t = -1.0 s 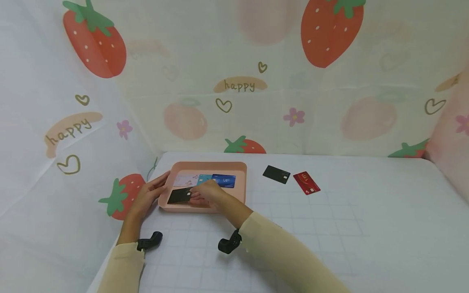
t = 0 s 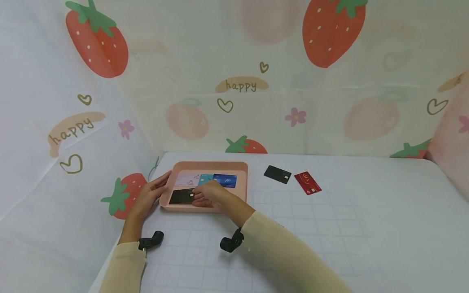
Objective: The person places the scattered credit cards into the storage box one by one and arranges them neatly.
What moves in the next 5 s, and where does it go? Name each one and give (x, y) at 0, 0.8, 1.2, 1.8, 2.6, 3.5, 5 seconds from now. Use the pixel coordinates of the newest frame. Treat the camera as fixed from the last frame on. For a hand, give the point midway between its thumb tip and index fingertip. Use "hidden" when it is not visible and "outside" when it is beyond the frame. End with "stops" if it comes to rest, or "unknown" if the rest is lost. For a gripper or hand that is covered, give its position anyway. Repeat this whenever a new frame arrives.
right hand: (194, 188) (195, 189) (199, 185) (211, 181) (239, 179) (254, 174) (296, 168)

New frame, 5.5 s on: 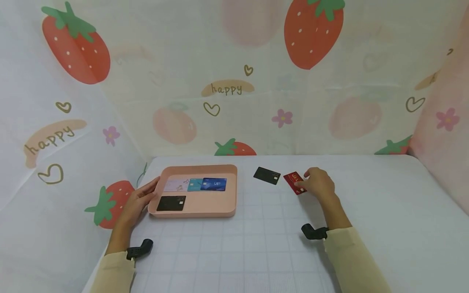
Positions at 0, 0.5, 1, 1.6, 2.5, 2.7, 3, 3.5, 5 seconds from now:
red VIP card: (296, 183) (296, 182) (295, 182) (295, 180) (295, 179) (294, 175) (292, 171) (287, 169) (258, 178)
right hand: (294, 178) (294, 184) (294, 184) (296, 182) (295, 176) (294, 173) (292, 169) (287, 165) (261, 173)

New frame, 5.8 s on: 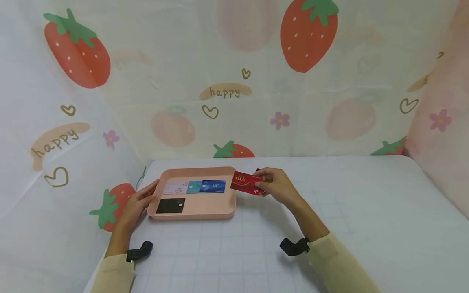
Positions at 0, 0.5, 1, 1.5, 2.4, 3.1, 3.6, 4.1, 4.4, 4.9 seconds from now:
red VIP card: (247, 183) (239, 187) (229, 188) (220, 193) (208, 199) (201, 204) (198, 205) stops
right hand: (249, 177) (242, 180) (232, 180) (222, 185) (209, 190) (204, 194) stops

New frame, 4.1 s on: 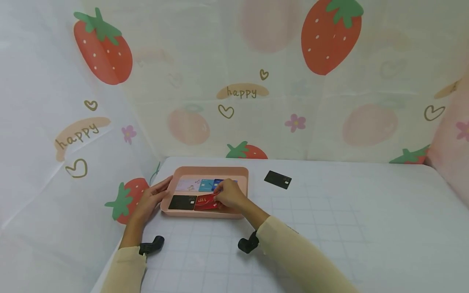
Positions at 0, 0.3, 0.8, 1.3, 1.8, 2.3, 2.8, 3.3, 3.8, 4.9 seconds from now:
right hand: (212, 193) (212, 192) (213, 192) (214, 192) (215, 192) (218, 187) (222, 182) (233, 180) (246, 179) (272, 176)

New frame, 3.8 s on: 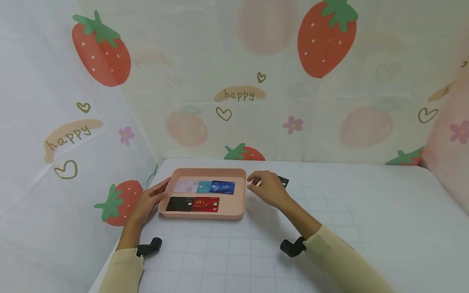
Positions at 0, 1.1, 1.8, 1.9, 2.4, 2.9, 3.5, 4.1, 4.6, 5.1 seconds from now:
right hand: (244, 181) (270, 177) (275, 177) (275, 177) (275, 181) (276, 180) (276, 179) (282, 175) stops

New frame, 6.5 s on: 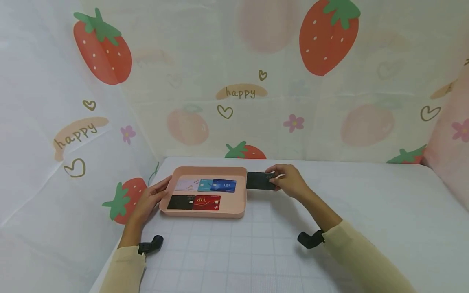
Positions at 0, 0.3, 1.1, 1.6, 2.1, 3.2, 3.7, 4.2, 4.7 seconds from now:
black credit card: (262, 181) (255, 182) (239, 187) (233, 190) (228, 194) (221, 198) stops
right hand: (264, 175) (257, 175) (243, 179) (237, 182) (231, 185) (224, 189) stops

